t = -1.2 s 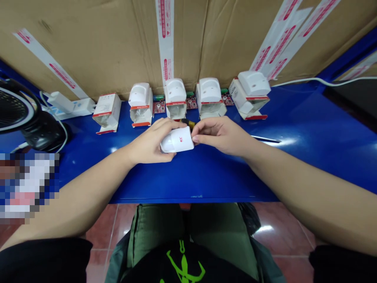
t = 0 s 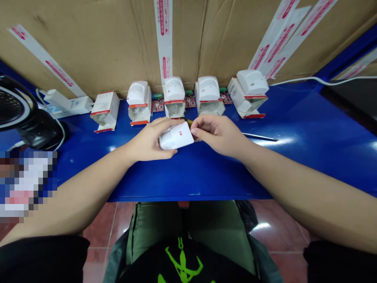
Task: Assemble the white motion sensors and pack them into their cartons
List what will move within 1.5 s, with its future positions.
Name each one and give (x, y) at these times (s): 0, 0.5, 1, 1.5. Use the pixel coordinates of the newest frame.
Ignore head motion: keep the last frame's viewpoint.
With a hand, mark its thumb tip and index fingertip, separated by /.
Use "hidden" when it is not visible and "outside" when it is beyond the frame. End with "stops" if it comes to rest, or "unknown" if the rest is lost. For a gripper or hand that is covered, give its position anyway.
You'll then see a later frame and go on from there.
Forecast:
right hand: (186, 136)/(192, 133) (190, 134)/(191, 135) (191, 134)/(189, 138) (193, 136)/(196, 143)

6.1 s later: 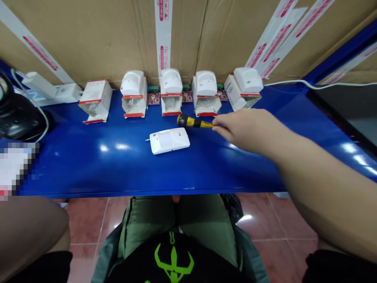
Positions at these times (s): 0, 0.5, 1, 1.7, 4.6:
white motion sensor: (170, 141) (170, 141) (173, 139) (168, 137) (164, 134)
yellow and black screwdriver: (212, 126) (231, 102) (279, 38) (223, 110) hidden

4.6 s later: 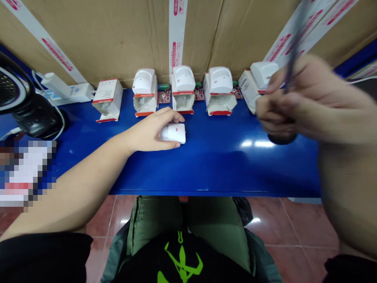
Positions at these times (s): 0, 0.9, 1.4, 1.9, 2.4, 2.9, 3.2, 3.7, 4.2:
yellow and black screwdriver: hidden (240, 134) (238, 133) (241, 126) (239, 128) (235, 130) (235, 132) (235, 139) (245, 130)
left hand: (178, 145)/(182, 125) (176, 144)/(187, 133) (175, 143)/(187, 135) (174, 143)/(186, 134) (174, 143)/(186, 135) (175, 143)/(186, 134) (174, 143)/(186, 134) (176, 146)/(191, 134) (180, 135)/(185, 121)

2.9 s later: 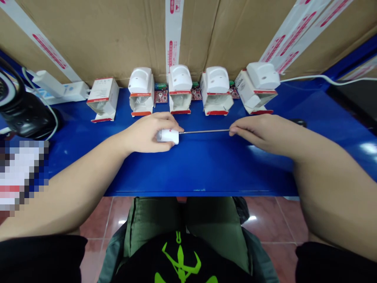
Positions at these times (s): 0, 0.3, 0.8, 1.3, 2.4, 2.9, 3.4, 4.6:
yellow and black screwdriver: (232, 130) (231, 132) (232, 139) (241, 130) (244, 131) (243, 130) (245, 131) (272, 139)
left hand: (172, 143)/(183, 134) (172, 143)/(183, 134) (173, 146)/(188, 134) (177, 136)/(182, 121) (102, 109)/(95, 108) unknown
right hand: (227, 132)/(227, 139) (222, 135)/(230, 139) (222, 143)/(242, 146) (233, 134)/(246, 139) (228, 140)/(236, 136) (229, 139)/(236, 135) (230, 139)/(235, 133) (210, 99)/(211, 107)

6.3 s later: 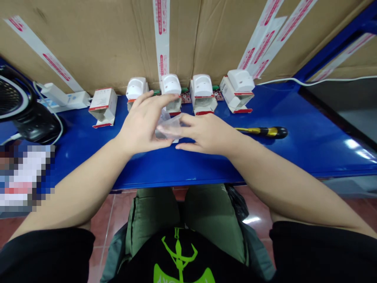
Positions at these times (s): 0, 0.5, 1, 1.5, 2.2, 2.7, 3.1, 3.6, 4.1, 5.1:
white motion sensor: (161, 136) (159, 137) (158, 138) (193, 110) (185, 107) (180, 110) (177, 113) (180, 107) (175, 119) (171, 137)
clear plastic bag: (168, 127) (165, 131) (149, 111) (156, 111) (164, 122) (163, 120) (160, 121) (160, 121) (172, 121) (172, 135)
left hand: (176, 142)/(178, 102) (166, 137)/(178, 113) (161, 120)/(156, 94) (162, 120)/(158, 98) (176, 127)/(176, 103) (176, 131)/(176, 97) (176, 135)/(168, 112) (174, 132)/(167, 110) (179, 136)/(177, 110) (178, 118)/(163, 124)
right hand: (175, 145)/(159, 131) (171, 150)/(160, 142) (163, 146)/(156, 123) (190, 133)/(176, 103) (172, 122)/(194, 84) unknown

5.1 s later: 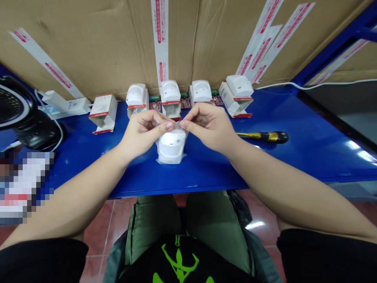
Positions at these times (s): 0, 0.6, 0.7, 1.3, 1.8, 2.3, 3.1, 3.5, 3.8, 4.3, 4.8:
white motion sensor: (171, 145) (168, 146) (169, 143) (180, 134) (188, 137) (182, 117) (173, 110) hidden hidden hidden hidden
clear plastic bag: (172, 142) (168, 142) (169, 139) (181, 130) (189, 134) (188, 117) (182, 114) (185, 126) hidden hidden hidden
white and red carton: (104, 112) (104, 112) (104, 112) (104, 111) (97, 74) (129, 66) (144, 80) (169, 93) (178, 99) (178, 102) (183, 96)
left hand: (178, 126)/(163, 131) (176, 130)/(165, 129) (159, 114)/(154, 113) (103, 110)/(92, 113) (83, 68)/(66, 67) (152, 110)/(137, 98) (160, 121)/(154, 115) (170, 135)/(160, 136) (174, 145)/(169, 139) (174, 133)/(158, 127) (176, 162)/(166, 119)
right hand: (174, 126)/(185, 125) (172, 132)/(181, 133) (175, 126)/(187, 125) (178, 130)/(195, 119) (192, 134)/(186, 125) (196, 111)/(188, 107) (181, 116)/(186, 109) (179, 127)/(181, 98) (183, 128)/(180, 105) (184, 122)/(178, 108) (186, 120)/(185, 104)

